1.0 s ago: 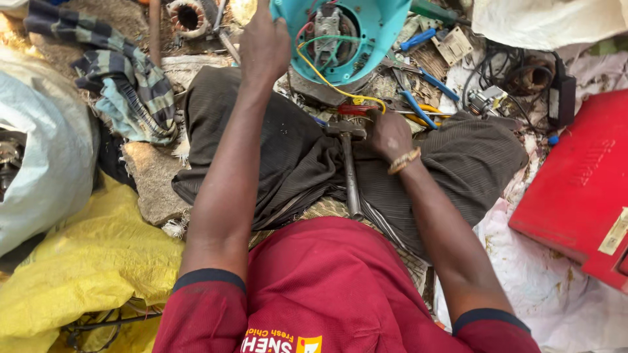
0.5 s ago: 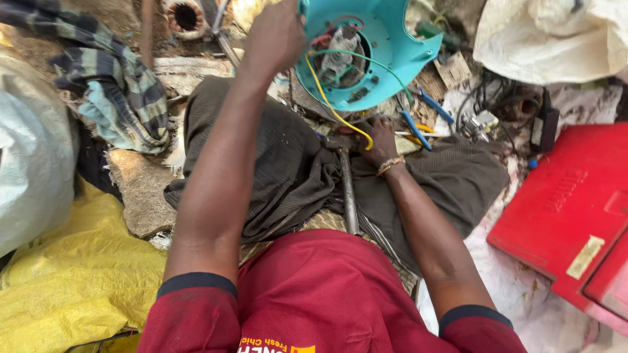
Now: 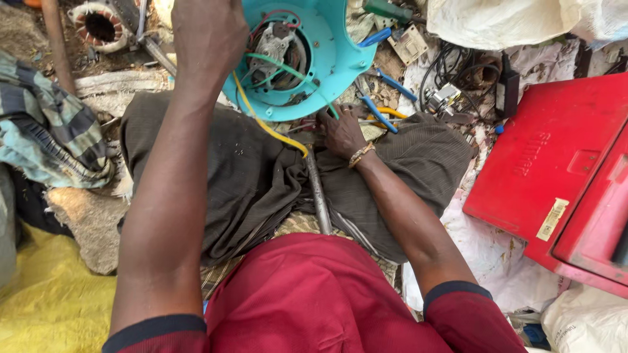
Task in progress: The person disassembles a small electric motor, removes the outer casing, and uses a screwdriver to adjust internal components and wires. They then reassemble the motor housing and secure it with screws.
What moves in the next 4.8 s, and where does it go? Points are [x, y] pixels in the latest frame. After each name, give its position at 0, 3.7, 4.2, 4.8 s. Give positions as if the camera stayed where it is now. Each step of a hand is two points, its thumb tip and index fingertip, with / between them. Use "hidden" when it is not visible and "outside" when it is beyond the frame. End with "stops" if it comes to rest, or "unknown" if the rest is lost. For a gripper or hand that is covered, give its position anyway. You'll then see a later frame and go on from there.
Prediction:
blue-handled screwdriver: [373, 39] [346, 49] [347, 40] [336, 41]
right hand: [319, 127]/[314, 114] [344, 58]/[360, 43] [347, 55]/[346, 27] [337, 58]/[339, 32]

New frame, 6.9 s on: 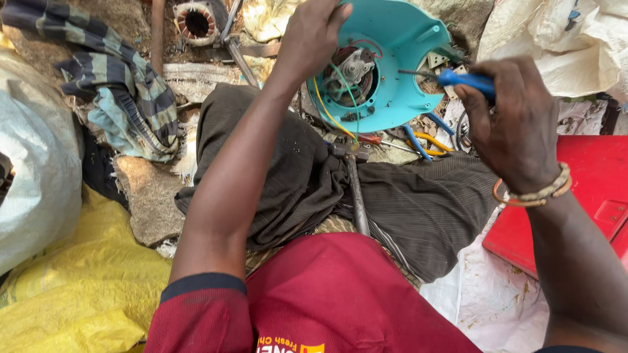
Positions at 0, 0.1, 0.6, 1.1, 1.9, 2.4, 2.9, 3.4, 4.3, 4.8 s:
blue-handled screwdriver: [449, 78] [446, 91] [393, 112] [409, 82] [406, 96] [408, 96] [409, 97] [414, 96] [402, 100] [400, 100]
left hand: [352, 4]/outside [336, 27]/[337, 5] [331, 31]/[344, 1] [325, 44]/[338, 10] [323, 52]/[326, 18] [322, 53]/[325, 21] [324, 49]/[327, 21] [325, 51]/[327, 31] [329, 57]/[334, 19] [329, 46]/[335, 20]
right hand: [464, 89]/[485, 76] [460, 96]/[478, 83] [394, 113]/[405, 104] [413, 93]/[411, 85] [407, 106]/[419, 93] [411, 106]/[421, 91] [408, 104]/[426, 91] [413, 104]/[436, 101] [423, 108]/[436, 99] [410, 114]/[434, 109]

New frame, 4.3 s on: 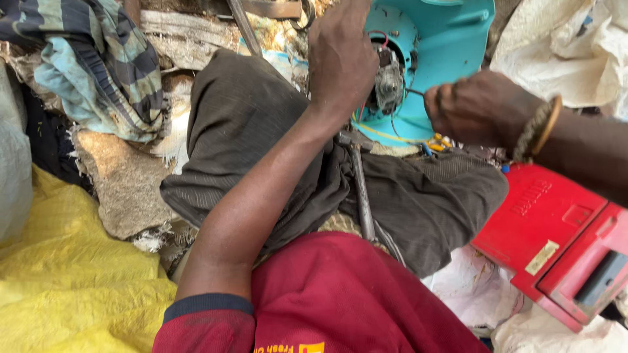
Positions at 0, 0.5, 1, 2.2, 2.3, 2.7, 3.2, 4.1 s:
blue-handled screwdriver: [424, 95] [420, 94] [418, 84] [422, 92] [425, 91] [432, 87] [438, 91] [439, 100]
left hand: [355, 34]/outside [357, 21]/outside [359, 19]/outside [359, 25]/outside [359, 29]/outside [361, 20]/outside [359, 17]/outside [357, 14]/[359, 13]
right hand: [446, 107]/[461, 99] [429, 110]/[454, 108] [436, 101]/[457, 94] [447, 104]/[453, 96] [446, 109]/[449, 88] [442, 92]/[454, 88] [429, 98]/[451, 79] [442, 99]/[471, 106]

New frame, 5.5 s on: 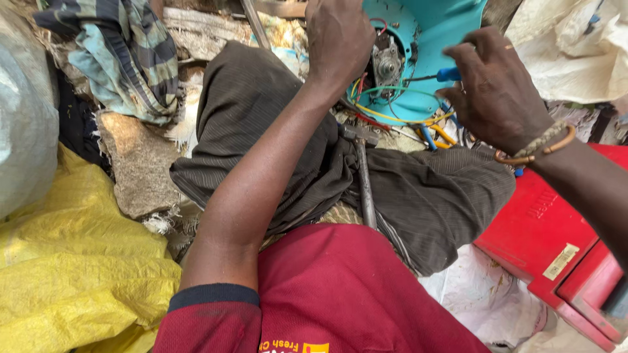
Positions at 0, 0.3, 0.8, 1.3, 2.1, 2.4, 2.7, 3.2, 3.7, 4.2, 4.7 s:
teal motor housing with motor and wires: [410, 51] [410, 53] [409, 51] [407, 48] [407, 44] [405, 44] [403, 44] [392, 46] [393, 50] [385, 47] [392, 49]
blue-handled screwdriver: [444, 76] [427, 80] [447, 74] [442, 75] [439, 78] [440, 81] [462, 74] [497, 82] [504, 49] [561, 116] [489, 118]
left hand: [357, 10]/[360, 10] [359, 9]/[361, 8] [357, 7]/outside [353, 7]/outside [353, 4]/outside [354, 4]/outside [347, 3]/outside [344, 5]/outside [347, 65]/[328, 28] [407, 112]/[431, 80] [394, 71]/[393, 69]
right hand: [443, 76]/[453, 67] [435, 84]/[443, 77] [439, 87]/[460, 64] [443, 84]/[450, 75] [435, 81]/[443, 72] [436, 93]/[449, 72] [460, 84]/[479, 75] [502, 96]/[525, 84] [504, 53]/[525, 54] [578, 150]/[593, 141] [496, 122]/[514, 121]

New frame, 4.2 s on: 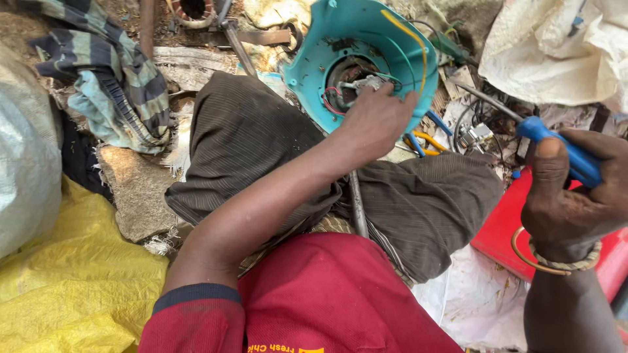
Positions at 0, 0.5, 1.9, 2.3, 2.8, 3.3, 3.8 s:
teal motor housing with motor and wires: [363, 67] [367, 70] [374, 76] [372, 78] [374, 80] [373, 76] [371, 69]
blue-handled screwdriver: [532, 127] [461, 133] [416, 108] [416, 104] [409, 107] [403, 103] [412, 105]
left hand: [390, 126]/[410, 95] [371, 90]/[371, 88] [356, 76]/[351, 75] [358, 78]/[353, 74] [358, 77]/[355, 75] [355, 72]/[354, 75] [353, 68]/[348, 74]
right hand: [549, 160]/[565, 150] [467, 137]/[485, 135] [410, 108]/[436, 115] [411, 101]/[440, 109] [408, 116]/[428, 107] [409, 114]/[407, 105] [413, 111]/[431, 100]

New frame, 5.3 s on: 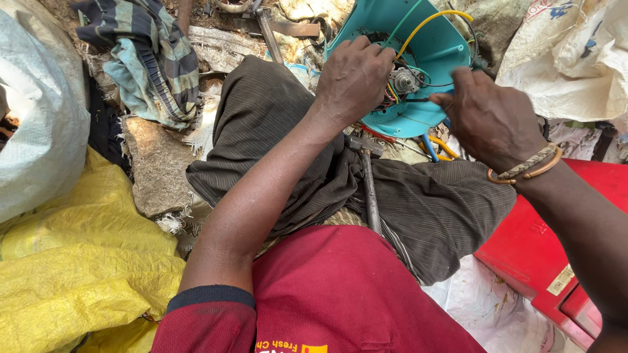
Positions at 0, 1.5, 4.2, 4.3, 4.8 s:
teal motor housing with motor and wires: [397, 63] [399, 67] [392, 77] [396, 74] [406, 83]
blue-handled screwdriver: [434, 100] [438, 101] [460, 135] [453, 131] [469, 116]
left hand: [382, 63]/[378, 67] [385, 63]/[378, 66] [363, 16]/[362, 23] [359, 26]/[359, 31] [357, 58]/[362, 27]
right hand: [438, 108]/[454, 93] [441, 104]/[452, 100] [464, 148]/[482, 140] [456, 145]/[475, 139] [474, 126]/[492, 117]

